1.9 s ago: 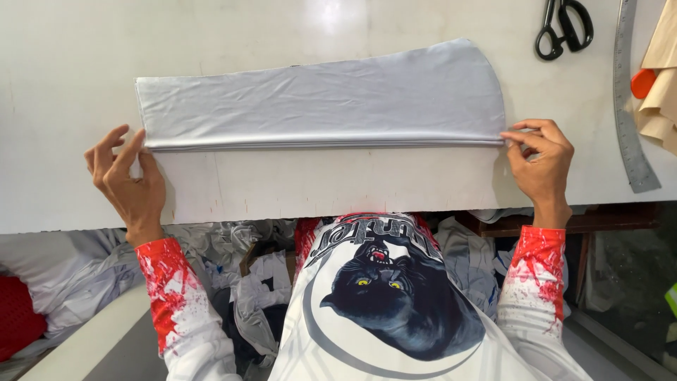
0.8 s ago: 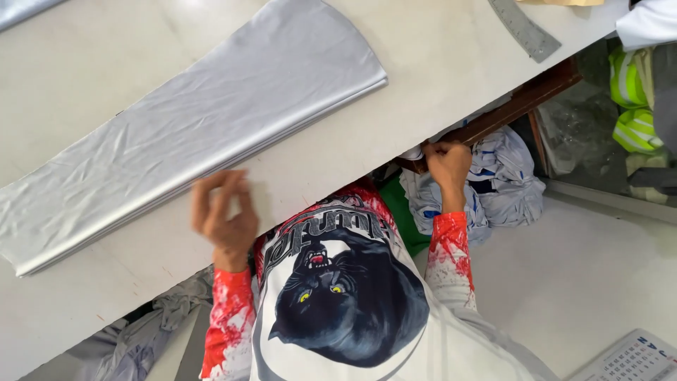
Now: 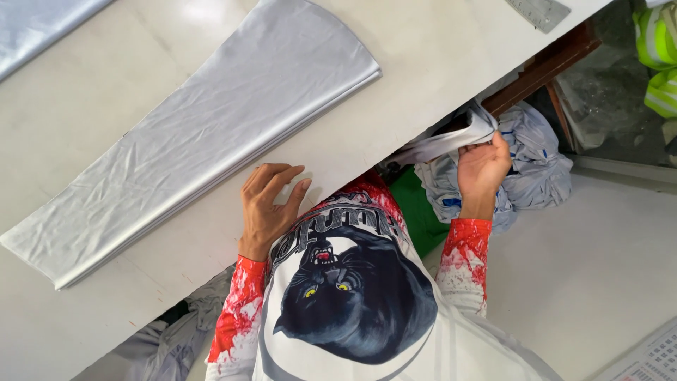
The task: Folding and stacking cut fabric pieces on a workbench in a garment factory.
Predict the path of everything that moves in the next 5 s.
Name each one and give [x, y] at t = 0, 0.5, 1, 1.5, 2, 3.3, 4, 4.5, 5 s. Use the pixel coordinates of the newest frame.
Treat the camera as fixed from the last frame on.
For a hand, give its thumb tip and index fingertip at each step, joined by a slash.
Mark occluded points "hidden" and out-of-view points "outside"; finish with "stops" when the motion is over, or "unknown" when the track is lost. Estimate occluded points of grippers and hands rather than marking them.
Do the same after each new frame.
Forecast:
gray fabric sleeve piece with black edge: [457, 135] [406, 142] [304, 149] [260, 201] [270, 186] [283, 174] [243, 164] [226, 155] [219, 152]
left hand: [306, 177]/[304, 169] [354, 181]/[356, 175] [272, 183]/[273, 183] [198, 216]/[198, 213] [165, 228]/[167, 226] [174, 294]/[149, 307] [111, 284]/[91, 280] [44, 268]/[24, 273] [12, 282]/outside
right hand: [495, 131]/[487, 125] [407, 158]/[408, 145] [300, 174]/[297, 168] [259, 213]/[269, 205] [294, 198]/[308, 178] [376, 47]/[383, 49] [330, 24]/[338, 18] [319, 14]/[325, 14] [311, 7]/[317, 7]

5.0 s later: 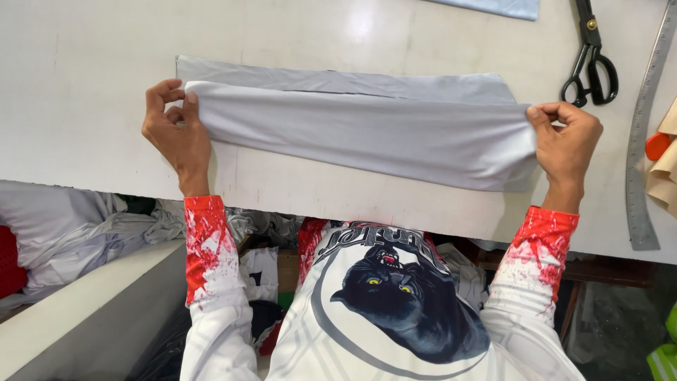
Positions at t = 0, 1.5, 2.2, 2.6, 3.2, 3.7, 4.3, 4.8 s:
gray fabric sleeve piece with black edge: [358, 132] [355, 113] [352, 96] stops
light blue fabric sleeve piece: hidden hidden hidden hidden hidden hidden [550, 253] [523, 206]
left hand: [186, 94]/[180, 85] [190, 99]/[162, 71] [276, 91]/[261, 57] [281, 80]/[253, 30] [325, 146]/[307, 135] [320, 141]/[314, 145] [289, 151]/[288, 152] [384, 198]/[386, 172]
right hand: [530, 108]/[533, 111] [514, 167]/[520, 158] [468, 134]/[487, 99] [439, 105]/[468, 63] [606, 263]/[612, 259] [511, 249]/[506, 250] [587, 270]/[585, 257] [546, 243]/[563, 216]

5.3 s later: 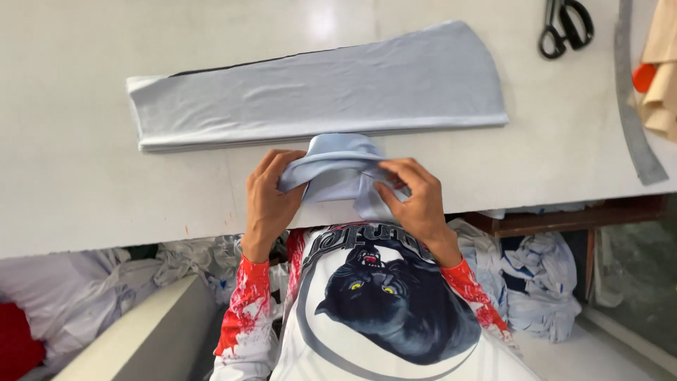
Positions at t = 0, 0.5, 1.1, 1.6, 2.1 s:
light blue fabric sleeve piece: [341, 169] [337, 178] [324, 158] [320, 85] [313, 103]
left hand: [306, 177]/[307, 154] [288, 176]/[278, 176] [206, 164]/[186, 162] [133, 123]/[122, 120] [113, 143]/[119, 149]
right hand: [374, 183]/[379, 166] [387, 159]/[390, 159] [470, 135]/[468, 122] [514, 85]/[520, 72] [519, 98]/[524, 87]

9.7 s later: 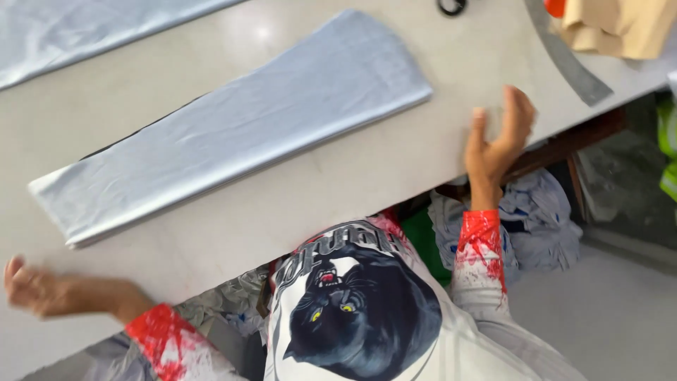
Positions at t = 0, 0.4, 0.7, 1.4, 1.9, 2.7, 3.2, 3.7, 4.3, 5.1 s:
light blue sleeve piece with blue edge: hidden hidden hidden [551, 172] [342, 182] [287, 252] [257, 261] [281, 189] [224, 131] [220, 125]
left hand: [21, 274]/[7, 264] [26, 280]/[27, 268] [29, 280]/[47, 266] [49, 282]/[74, 272] [340, 210]/[320, 182] [239, 276]/[244, 276] [97, 353]/[109, 346] [145, 289]/[135, 281] [41, 193]/outside outside
right hand: [479, 114]/[501, 90] [505, 173]/[502, 172] [470, 181]/[474, 172] [568, 171]/[614, 146] [364, 190]/[355, 153] [296, 240]/[287, 238] [342, 218]/[346, 215] [407, 114]/[416, 106] [369, 44]/[379, 7] [378, 34]/[376, 16]

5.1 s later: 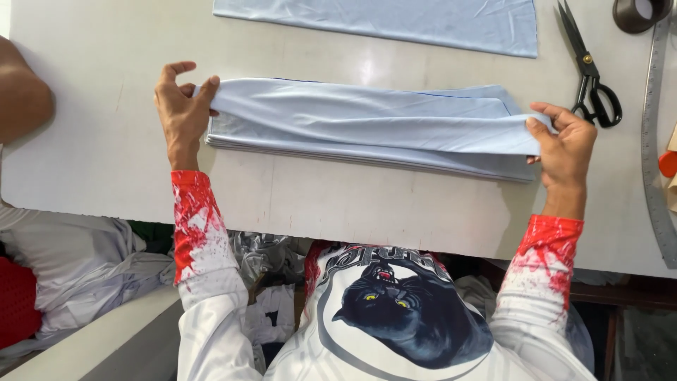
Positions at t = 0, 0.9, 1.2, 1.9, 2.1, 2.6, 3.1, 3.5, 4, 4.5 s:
pale blue fabric piece: hidden hidden hidden hidden hidden hidden hidden hidden [575, 274] [472, 211]
left hand: [212, 74]/[194, 65] [218, 104]/[206, 96] [219, 102]/[201, 92] [242, 107]/[224, 92] [265, 123]/[246, 94] [225, 124]/[215, 107] [203, 138]/[210, 131] [204, 137]/[217, 134] [207, 138]/[219, 134] [340, 175]/[338, 171]
right hand: [528, 116]/[532, 103] [527, 142]/[531, 128] [530, 143]/[535, 129] [520, 142]/[536, 128] [473, 156]/[504, 124] [541, 177]/[567, 158] [539, 275]/[541, 271] [537, 267]/[533, 264] [619, 299]/[612, 280] [504, 212]/[501, 218]

